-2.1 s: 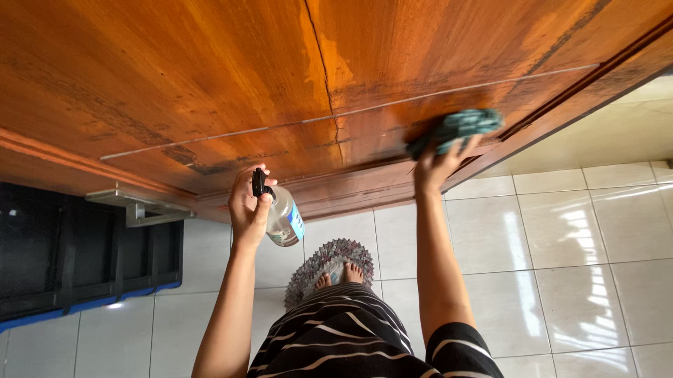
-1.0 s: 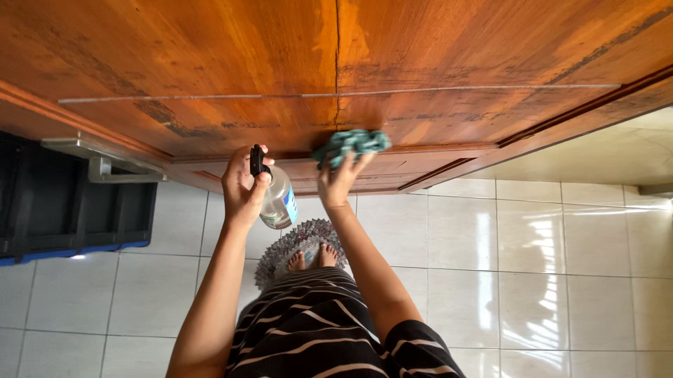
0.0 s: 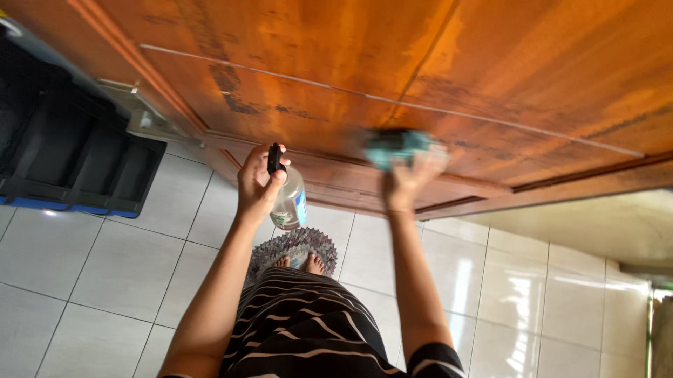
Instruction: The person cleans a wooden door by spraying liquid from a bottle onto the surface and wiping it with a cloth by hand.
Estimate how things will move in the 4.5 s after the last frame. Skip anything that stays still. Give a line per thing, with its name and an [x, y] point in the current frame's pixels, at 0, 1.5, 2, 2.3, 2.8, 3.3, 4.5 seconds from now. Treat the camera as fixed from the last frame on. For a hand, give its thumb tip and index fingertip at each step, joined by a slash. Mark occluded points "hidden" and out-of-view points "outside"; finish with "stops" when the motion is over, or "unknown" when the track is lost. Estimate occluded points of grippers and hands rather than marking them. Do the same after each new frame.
clear spray bottle with black nozzle: [287, 195] [255, 199] [195, 190] [185, 181] [187, 182] [177, 180] [191, 176]
teal cleaning cloth: [401, 148] [498, 131] [417, 124] [298, 121] [359, 95] [411, 111] [295, 128]
left hand: [285, 172]/[280, 149] [290, 200]/[298, 181] [216, 174]/[228, 153] [197, 151]/[205, 134] [204, 148]/[207, 133] [198, 143]/[202, 134] [203, 142]/[208, 135]
right hand: [396, 162]/[417, 147] [476, 139]/[510, 129] [392, 127]/[422, 128] [296, 131]/[285, 124] [327, 104]/[362, 99] [385, 113]/[413, 103] [290, 137]/[304, 121]

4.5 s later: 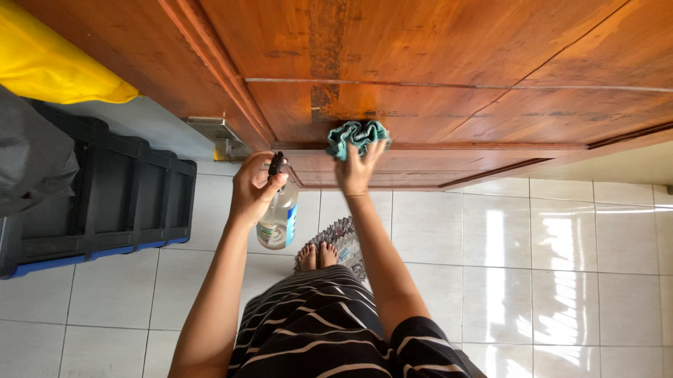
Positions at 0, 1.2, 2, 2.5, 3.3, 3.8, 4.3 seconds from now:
clear spray bottle with black nozzle: [277, 211] [277, 216] [270, 217] [263, 224] [258, 229] [249, 231] [245, 232]
teal cleaning cloth: [357, 138] [454, 100] [328, 86] [349, 57] [316, 64] [308, 79] [302, 139]
left hand: [284, 174]/[281, 164] [286, 178]/[280, 166] [280, 177]/[275, 168] [278, 183]/[275, 174] [276, 194]/[281, 176] [271, 199]/[278, 177] [260, 197]/[270, 172]
right hand: [351, 147]/[370, 129] [424, 119]/[449, 111] [319, 105]/[306, 103] [333, 85]/[319, 75] [298, 93]/[283, 75] [297, 103]/[281, 91] [299, 156]/[284, 149]

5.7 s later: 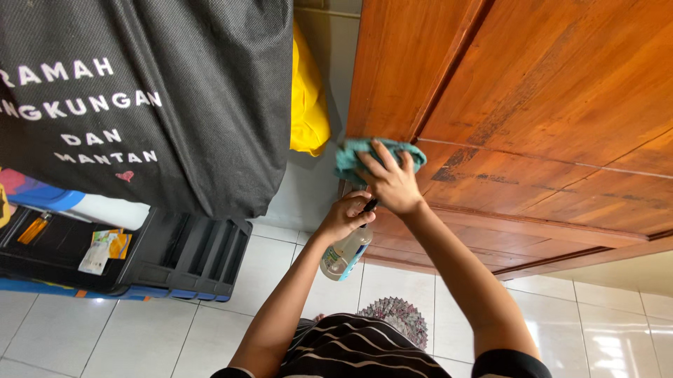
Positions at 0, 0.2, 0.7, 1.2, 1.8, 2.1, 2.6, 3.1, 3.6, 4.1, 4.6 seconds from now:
clear spray bottle with black nozzle: [346, 249] [345, 248] [337, 250] [340, 249] [338, 247] [341, 249] [348, 251] [354, 251] [356, 249] stops
teal cleaning cloth: [377, 160] [409, 127] [383, 166] [396, 132] [427, 138] [409, 169] [425, 195] [427, 172] [453, 195] [433, 197] [428, 184]
left hand: [374, 215]/[372, 205] [373, 218]/[372, 199] [369, 222]/[370, 211] [370, 223]/[373, 209] [368, 225]/[366, 215] [370, 230]/[367, 215] [374, 222]/[367, 203] stops
right hand: [373, 172]/[357, 161] [396, 144]/[383, 135] [367, 188]/[362, 171] [381, 151]/[373, 142] [410, 150]/[406, 145] [396, 184]/[390, 182] [419, 207]/[411, 204] [418, 183]/[413, 182] [437, 204]/[429, 200] [424, 205]/[418, 196] [417, 192]/[411, 190]

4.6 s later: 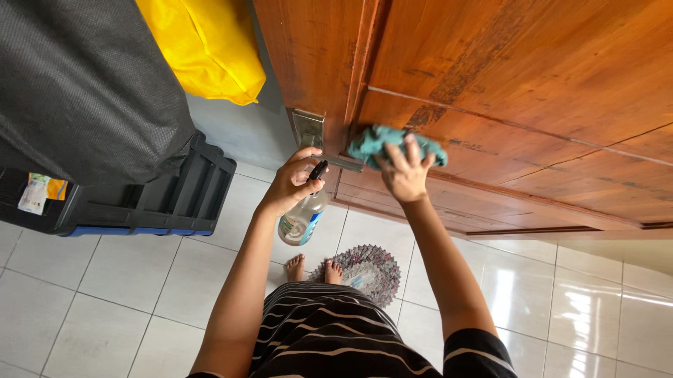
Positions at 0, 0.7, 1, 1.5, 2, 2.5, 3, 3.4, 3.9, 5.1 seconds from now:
clear spray bottle with black nozzle: [303, 212] [312, 218] [311, 234] [320, 238] [331, 235] [334, 226] [333, 226] [332, 229] [336, 228] [332, 241]
teal cleaning cloth: [396, 147] [400, 142] [420, 148] [411, 161] [507, 136] [507, 153] [394, 114] [504, 144] [427, 142] [454, 169]
left hand: [322, 182]/[323, 169] [325, 190]/[324, 175] [315, 204]/[317, 188] [320, 216]/[318, 196] [334, 217]/[333, 196] [330, 204]/[330, 184] [328, 202]/[329, 180] [329, 208]/[327, 188] [331, 209]/[329, 186] [332, 222]/[330, 201]
right hand: [384, 155]/[377, 153] [392, 147]/[381, 146] [414, 150]/[403, 146] [404, 170]/[393, 165] [478, 140]/[510, 142] [470, 147]/[488, 150] [386, 128]/[381, 126] [474, 147]/[494, 148] [414, 155]/[411, 153] [435, 170]/[468, 167]

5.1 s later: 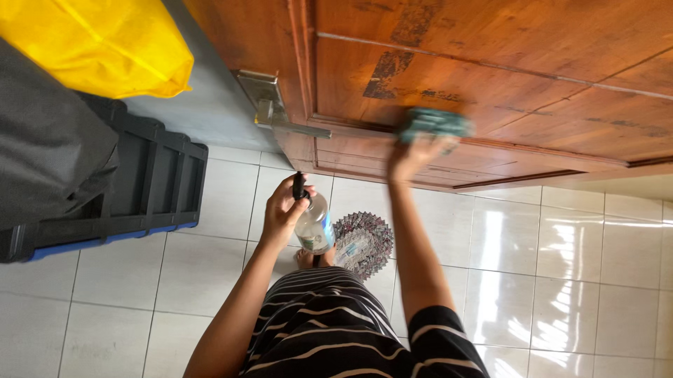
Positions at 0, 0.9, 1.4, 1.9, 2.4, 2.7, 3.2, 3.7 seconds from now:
clear spray bottle with black nozzle: [312, 219] [329, 217] [348, 225] [368, 219] [373, 194] [378, 183] [378, 184] [372, 187]
teal cleaning cloth: [433, 127] [453, 155] [451, 164] [435, 170] [434, 164] [440, 158] [449, 153] [461, 158]
left hand: [309, 200]/[306, 178] [331, 192]/[333, 179] [359, 202]/[358, 189] [374, 198]/[370, 186] [380, 187]/[375, 172] [386, 182]/[385, 164] [385, 181]/[384, 162] [381, 185]/[386, 160]
right hand: [413, 130]/[448, 123] [443, 163]/[454, 147] [441, 172]/[446, 159] [427, 176]/[437, 161] [421, 165]/[431, 159] [419, 158]/[439, 155] [436, 151]/[447, 150] [445, 157]/[458, 157]

